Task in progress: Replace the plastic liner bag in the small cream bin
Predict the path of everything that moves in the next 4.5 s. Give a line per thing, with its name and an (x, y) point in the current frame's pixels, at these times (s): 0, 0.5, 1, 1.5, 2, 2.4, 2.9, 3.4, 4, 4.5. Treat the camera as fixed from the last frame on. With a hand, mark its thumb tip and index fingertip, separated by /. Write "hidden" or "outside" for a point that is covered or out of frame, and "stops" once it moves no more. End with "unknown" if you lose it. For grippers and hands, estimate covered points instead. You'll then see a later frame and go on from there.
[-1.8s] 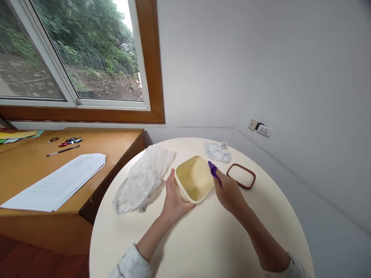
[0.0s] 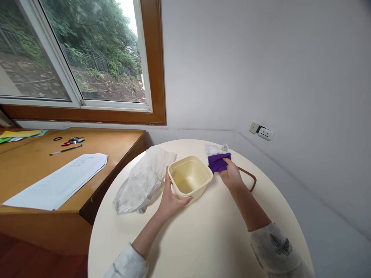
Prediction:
small cream bin: (190, 179) (190, 179) (195, 176) (194, 170) stops
purple cloth: (219, 162) (212, 169) (240, 193) (230, 182) (228, 186) (232, 196) (206, 227) (205, 223) (195, 235) (196, 233)
brown bin rim ring: (243, 179) (243, 179) (243, 179) (243, 179) (244, 182) (242, 184) (218, 201) (210, 197) (199, 204) (192, 214)
left hand: (191, 196)/(169, 166) (191, 195)/(169, 166) (189, 185)/(176, 165) (183, 185)/(176, 175) (193, 202)/(194, 198) (194, 203)/(197, 203) (206, 213)/(208, 213) (195, 201)/(196, 210) (183, 195)/(181, 210) (180, 192)/(172, 209)
right hand: (222, 157)/(219, 154) (217, 167)/(209, 164) (241, 184)/(239, 188) (233, 185)/(231, 178) (232, 184)/(232, 184) (236, 195)/(235, 188) (212, 226)/(207, 220) (209, 222)/(205, 216) (196, 238)/(194, 229) (204, 229)/(196, 231)

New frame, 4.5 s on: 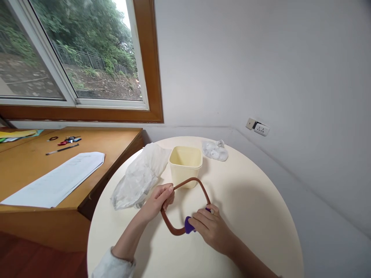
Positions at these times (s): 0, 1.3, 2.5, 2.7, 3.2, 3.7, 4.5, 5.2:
purple cloth: (190, 224) (187, 238) (186, 232) (186, 233) (191, 230) (193, 224) (198, 217) (219, 198)
brown bin rim ring: (185, 206) (181, 211) (194, 205) (192, 207) (180, 211) (190, 200) (182, 212) (186, 204)
left hand: (174, 186)/(166, 202) (174, 187)/(179, 189) (180, 186)/(186, 183) (178, 185)/(184, 184) (173, 186)/(178, 189) (179, 189)/(183, 185) (177, 189)/(183, 191) (178, 187)/(182, 186)
right hand: (198, 221)/(191, 222) (190, 239)/(189, 238) (186, 235)/(187, 230) (188, 233)/(188, 231) (193, 230)/(193, 230) (194, 225)/(192, 221) (206, 216)/(197, 213) (221, 191)/(218, 188)

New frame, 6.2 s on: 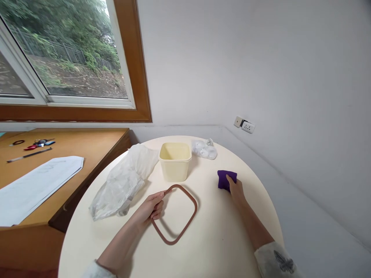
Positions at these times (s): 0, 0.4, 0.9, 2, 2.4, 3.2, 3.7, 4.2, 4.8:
brown bin rim ring: (174, 214) (176, 214) (176, 214) (203, 208) (234, 212) (239, 218) stops
large white plastic liner bag: (124, 182) (124, 182) (124, 182) (124, 182) (124, 182) (126, 180) (142, 203) (140, 204) (157, 203)
left hand: (167, 192)/(171, 194) (168, 192)/(174, 192) (169, 193)/(174, 192) (169, 196)/(174, 195) (169, 199)/(174, 204) (120, 212)/(127, 193) (125, 207)/(136, 195) (137, 231)/(141, 230) (130, 204)/(137, 203)
right hand: (226, 175)/(225, 176) (232, 173)/(239, 166) (233, 174)/(235, 166) (215, 198)/(210, 187) (244, 207)/(239, 195) (224, 203)/(218, 190) (167, 197)/(164, 187) (157, 223)/(153, 196) (180, 211)/(166, 190)

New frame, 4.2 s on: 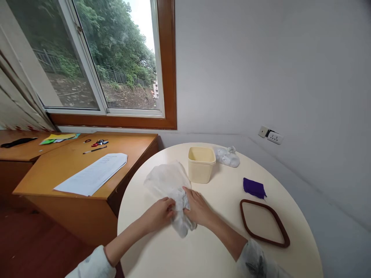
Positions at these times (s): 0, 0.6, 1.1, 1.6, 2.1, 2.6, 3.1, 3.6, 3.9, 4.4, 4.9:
large white plastic liner bag: (173, 193) (186, 194) (179, 193) (177, 203) (181, 203) (194, 187) (235, 124) (227, 136) (219, 135) (206, 144) (201, 141)
left hand: (174, 210)/(176, 211) (168, 189)/(173, 190) (172, 192)/(172, 192) (154, 205)/(162, 202) (160, 204)/(173, 183) (162, 194)/(172, 191) (199, 132)/(202, 129) (208, 154)/(205, 139) (203, 155)/(201, 150) (205, 150)/(203, 142) (201, 148)/(203, 145)
right hand: (187, 210)/(184, 187) (208, 200)/(196, 182) (191, 206)/(193, 174) (206, 208)/(200, 197) (218, 213)/(210, 203) (229, 193)/(219, 179) (272, 129)/(274, 120) (261, 132)/(257, 126) (245, 125)/(241, 121) (214, 140)/(216, 137) (210, 137)/(205, 122)

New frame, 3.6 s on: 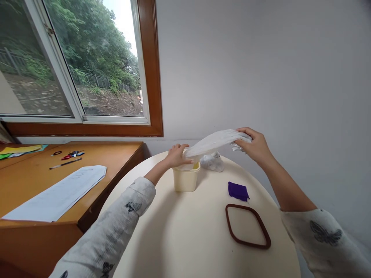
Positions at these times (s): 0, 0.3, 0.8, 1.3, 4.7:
large white plastic liner bag: (210, 144) (202, 143) (191, 152) (184, 150) (184, 177)
left hand: (192, 162)/(189, 147) (187, 164)/(186, 159) (188, 159)/(187, 150) (183, 158)/(186, 154) (168, 169)/(165, 166)
right hand: (237, 140)/(234, 134) (223, 134)/(219, 130) (196, 148)/(198, 146) (191, 147)/(187, 132) (204, 166)/(204, 163)

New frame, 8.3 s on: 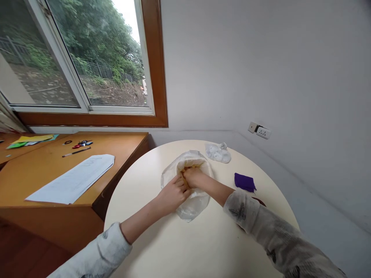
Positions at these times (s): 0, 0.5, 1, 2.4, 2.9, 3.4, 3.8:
left hand: (185, 191)/(187, 195) (188, 192)/(190, 195) (182, 192)/(183, 198) (182, 186)/(184, 191) (185, 186)/(183, 191) (187, 183)/(183, 186) (185, 173)/(180, 177)

